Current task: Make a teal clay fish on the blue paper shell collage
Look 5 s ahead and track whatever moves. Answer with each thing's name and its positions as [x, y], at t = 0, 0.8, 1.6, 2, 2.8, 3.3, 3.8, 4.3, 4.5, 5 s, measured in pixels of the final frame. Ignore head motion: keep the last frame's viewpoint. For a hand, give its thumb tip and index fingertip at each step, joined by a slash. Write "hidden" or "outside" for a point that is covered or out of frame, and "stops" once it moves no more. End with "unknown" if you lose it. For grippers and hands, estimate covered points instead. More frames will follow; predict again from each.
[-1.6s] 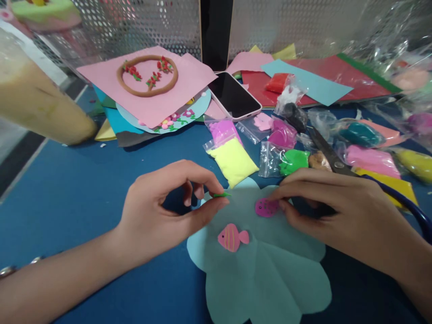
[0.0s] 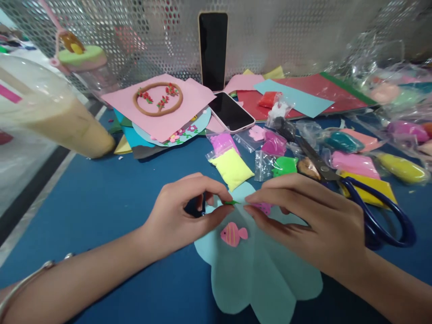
left hand: [228, 205]/[231, 206] [227, 205]/[231, 209] [223, 199]/[226, 202] stops
right hand: [254, 201]/[252, 210] [256, 204]/[250, 215] [285, 201]/[283, 211] [281, 201]/[280, 206] [279, 197]/[278, 206] [274, 198]/[270, 201] [278, 200]/[273, 201] [276, 205]/[266, 204] [278, 205]/[266, 205] [287, 209]/[264, 204]

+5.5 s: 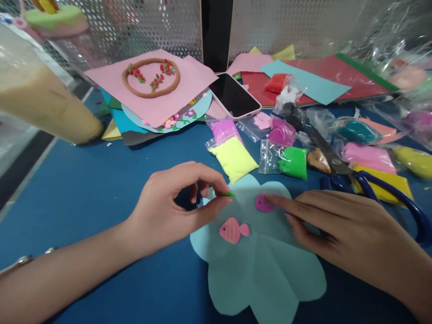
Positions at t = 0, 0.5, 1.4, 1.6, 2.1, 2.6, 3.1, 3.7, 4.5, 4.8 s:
small green clay piece: [228, 194] [227, 195] [227, 194] [227, 194] [227, 194] [228, 195] [227, 199] [228, 203] [228, 199] [229, 198]
left hand: [224, 196]/[225, 196] [223, 196]/[226, 196] [224, 196]/[227, 196] [225, 196]/[226, 197] [225, 196]/[226, 196] [223, 196]/[226, 197] [225, 201]/[226, 201] [228, 205]/[230, 204] [228, 202]/[227, 205] [226, 199]/[227, 201]
right hand: [292, 217]/[265, 204] [295, 215]/[273, 202] [294, 216]/[277, 208] [296, 214]/[281, 207] [298, 213]/[279, 208] [303, 196]/[297, 201] [253, 207]/[252, 205] [252, 205]/[246, 212] [305, 205]/[301, 213] [292, 208]/[291, 212]

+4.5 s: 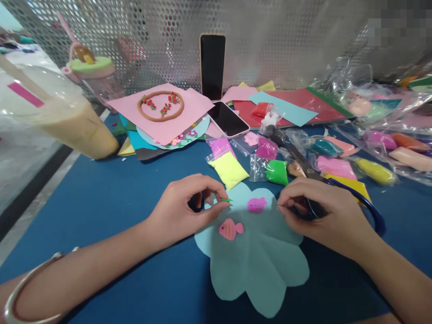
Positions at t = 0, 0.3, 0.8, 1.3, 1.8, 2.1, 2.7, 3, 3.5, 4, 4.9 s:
right hand: [286, 205]/[283, 210] [278, 208]/[277, 211] [275, 207]/[267, 209] [270, 206]/[265, 209] [271, 208]/[260, 208] [273, 210]/[263, 209] [277, 210]/[270, 211] [276, 210]/[264, 210] [277, 209]/[267, 210] [270, 203]/[264, 201] [239, 207]/[238, 209]

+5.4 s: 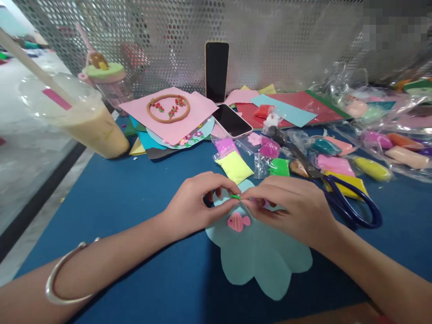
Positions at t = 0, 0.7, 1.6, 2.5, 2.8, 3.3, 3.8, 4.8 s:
small green clay piece: [236, 197] [254, 194] [260, 199] [259, 197] [259, 197] [262, 195] [263, 195] [224, 179]
left hand: [235, 200]/[240, 196] [230, 206]/[234, 210] [230, 209]/[236, 213] [228, 213]/[225, 221] [226, 210]/[228, 217] [216, 201]/[221, 223] [215, 199]/[234, 214] [229, 186]/[226, 177]
right hand: [248, 198]/[246, 205] [265, 192]/[264, 200] [271, 191]/[271, 203] [270, 191]/[268, 200] [268, 194]/[269, 201] [273, 192]/[269, 198] [273, 192]/[272, 199] [239, 181]/[234, 182]

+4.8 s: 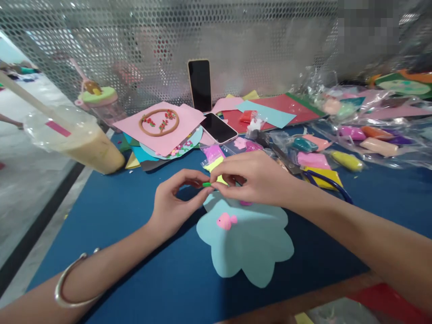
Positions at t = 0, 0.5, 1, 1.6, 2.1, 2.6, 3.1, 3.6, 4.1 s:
small green clay piece: [207, 184] [205, 181] [208, 184] [208, 183] [207, 189] [240, 193] [210, 193] [208, 189] [209, 187]
left hand: [213, 190]/[209, 182] [211, 185]/[207, 180] [214, 187]/[212, 183] [214, 186]/[210, 185] [208, 192]/[210, 188] [244, 197]/[243, 193] [207, 194]/[210, 194] [204, 187]/[207, 187] [207, 188]/[209, 189]
right hand: [220, 185]/[216, 186] [224, 175]/[220, 178] [220, 181]/[217, 183] [239, 177]/[235, 181] [252, 185]/[251, 189] [242, 193]/[242, 196] [265, 190]/[265, 190] [265, 192]/[266, 195] [262, 187]/[264, 194]

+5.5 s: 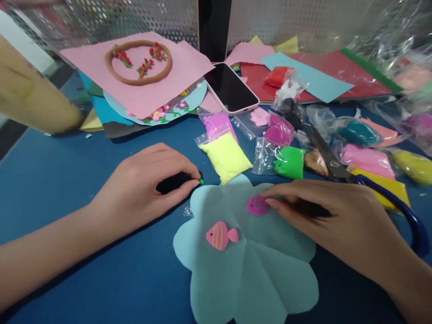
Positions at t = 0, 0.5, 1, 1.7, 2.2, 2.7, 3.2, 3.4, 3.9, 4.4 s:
right hand: [272, 204]/[259, 202] [277, 206]/[261, 201] [284, 200]/[264, 200] [286, 195]/[266, 197] [289, 196]/[269, 196] [289, 192]/[269, 191] [277, 191]/[264, 192] [272, 192]/[263, 193] [278, 189]/[267, 191] [271, 190]/[265, 193]

